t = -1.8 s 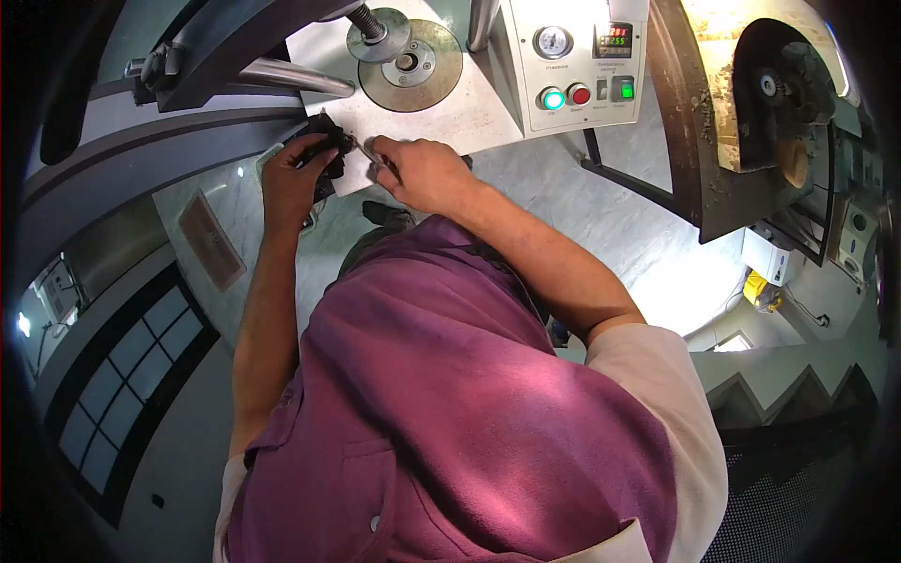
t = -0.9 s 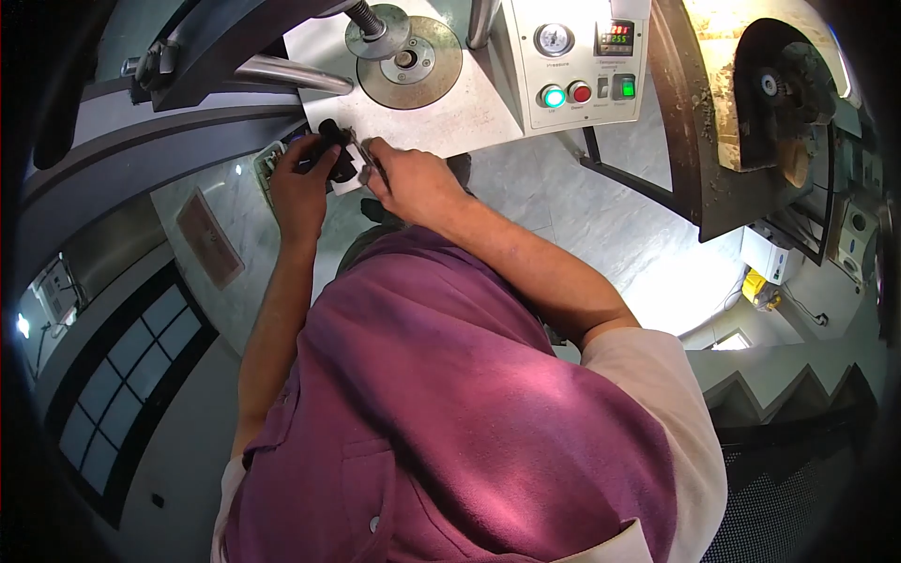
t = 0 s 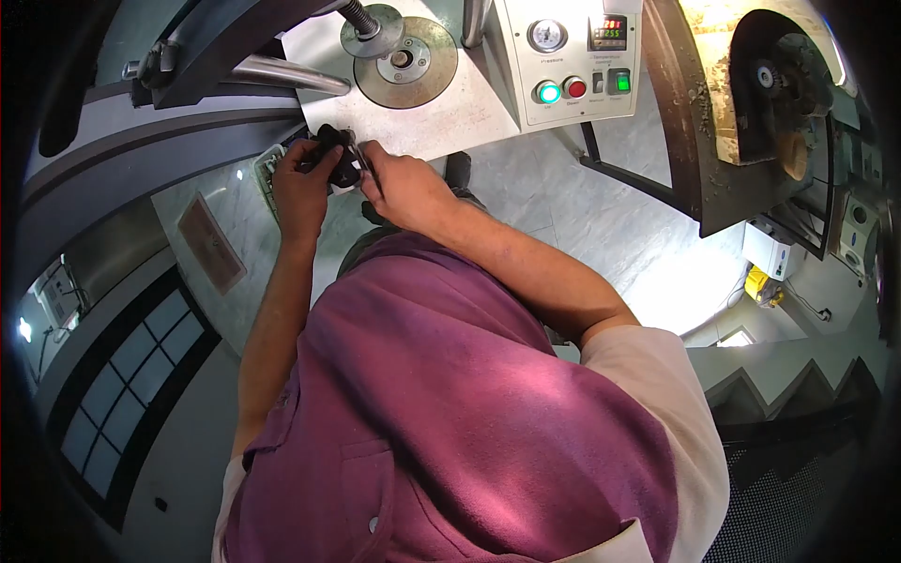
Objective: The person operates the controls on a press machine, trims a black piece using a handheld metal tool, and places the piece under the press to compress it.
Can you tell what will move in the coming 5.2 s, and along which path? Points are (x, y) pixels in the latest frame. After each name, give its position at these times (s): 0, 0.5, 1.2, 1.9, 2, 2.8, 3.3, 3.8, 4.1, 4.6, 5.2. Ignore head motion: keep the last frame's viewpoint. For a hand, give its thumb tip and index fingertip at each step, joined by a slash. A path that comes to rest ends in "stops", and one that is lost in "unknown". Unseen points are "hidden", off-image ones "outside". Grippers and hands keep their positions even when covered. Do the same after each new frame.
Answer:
slim metal hand tool: (366, 163) (370, 155) (368, 157) (370, 154) (365, 161) (372, 164) (368, 158) (363, 162) (362, 140) (362, 147) (367, 162)
left hand: (336, 145)/(327, 145) (337, 145)/(327, 147) (338, 145)/(326, 148) (339, 145)/(327, 152) (339, 143)/(326, 152) (343, 147)/(330, 151) (341, 143)/(325, 137) (343, 148)/(331, 145) (329, 145)/(309, 140) (341, 146)/(326, 139) (341, 144)/(326, 140)

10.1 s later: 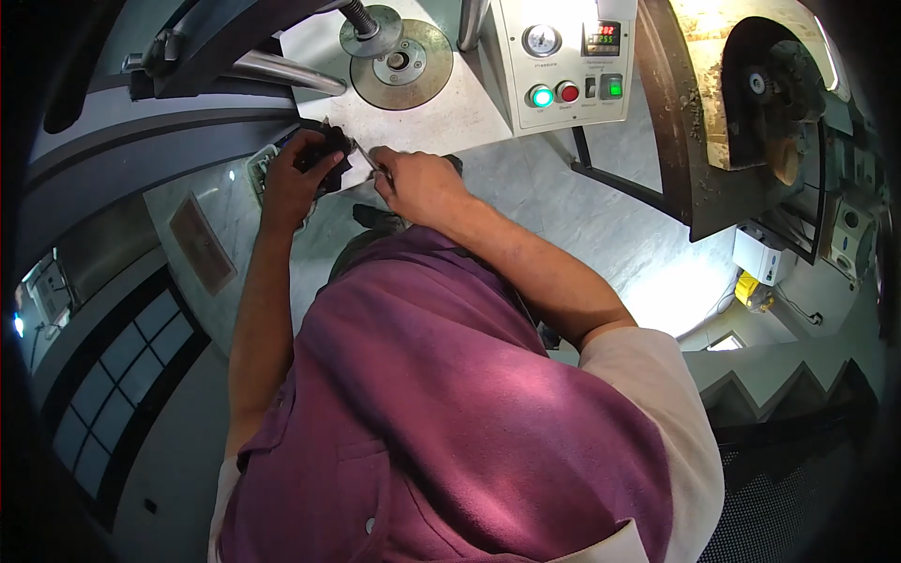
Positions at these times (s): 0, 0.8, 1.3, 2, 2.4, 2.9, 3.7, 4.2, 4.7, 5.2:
black cloth piece: (328, 148) (338, 164) (330, 147) (331, 152) (333, 157) (334, 156) (333, 155) (331, 152) (334, 159) (339, 161)
slim metal hand tool: (370, 162) (366, 168) (367, 173) (369, 181) (357, 166) (367, 170) stops
right hand: (379, 178)/(385, 164) (372, 182)/(380, 167) (370, 187)/(378, 171) (368, 170)/(367, 192) (366, 166)/(368, 189) (372, 188)/(380, 174) (378, 184)/(386, 170) (373, 183)/(379, 167) stops

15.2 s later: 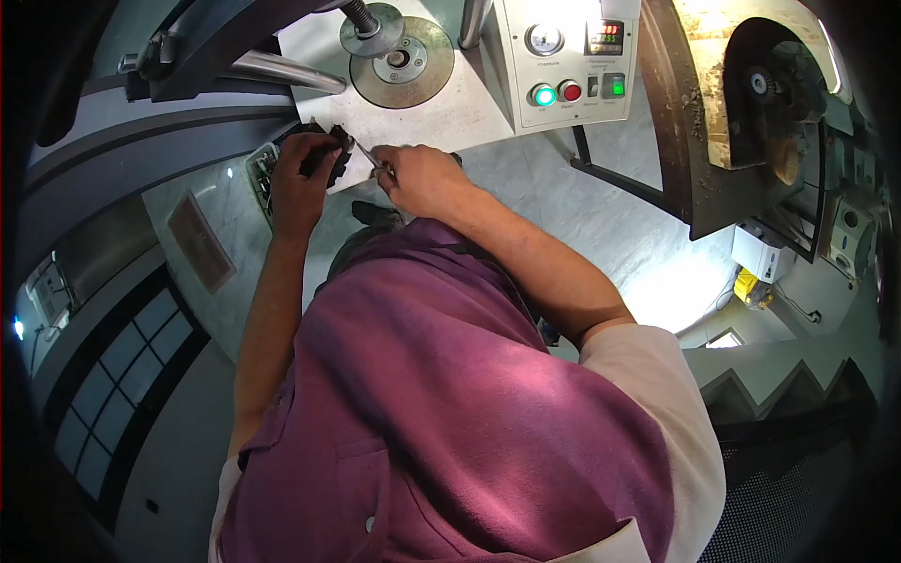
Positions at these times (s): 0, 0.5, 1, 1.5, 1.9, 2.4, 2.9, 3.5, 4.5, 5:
black cloth piece: (327, 149) (324, 146) (323, 145) (324, 146) (327, 149) (323, 146) (325, 149) (325, 148) (322, 168) (305, 154)
slim metal hand tool: (372, 159) (368, 159) (366, 161) (368, 163) (365, 166) (364, 168) (370, 169) (376, 161) (336, 189) (366, 169)
left hand: (335, 150)/(329, 138) (330, 153)/(330, 139) (328, 151)/(329, 139) (330, 149)/(330, 136) (335, 150)/(330, 139) (327, 151)/(319, 139) (333, 153)/(328, 142) (333, 152)/(329, 139) (306, 161)/(310, 148) (305, 150)/(296, 140)
right hand: (380, 173)/(382, 162) (382, 174)/(383, 163) (373, 173)/(377, 163) (374, 175)/(379, 164) (370, 182)/(378, 171) (370, 186)/(378, 174) (374, 185)/(382, 171) (383, 171)/(387, 164) (351, 199)/(361, 208) (371, 185)/(379, 191)

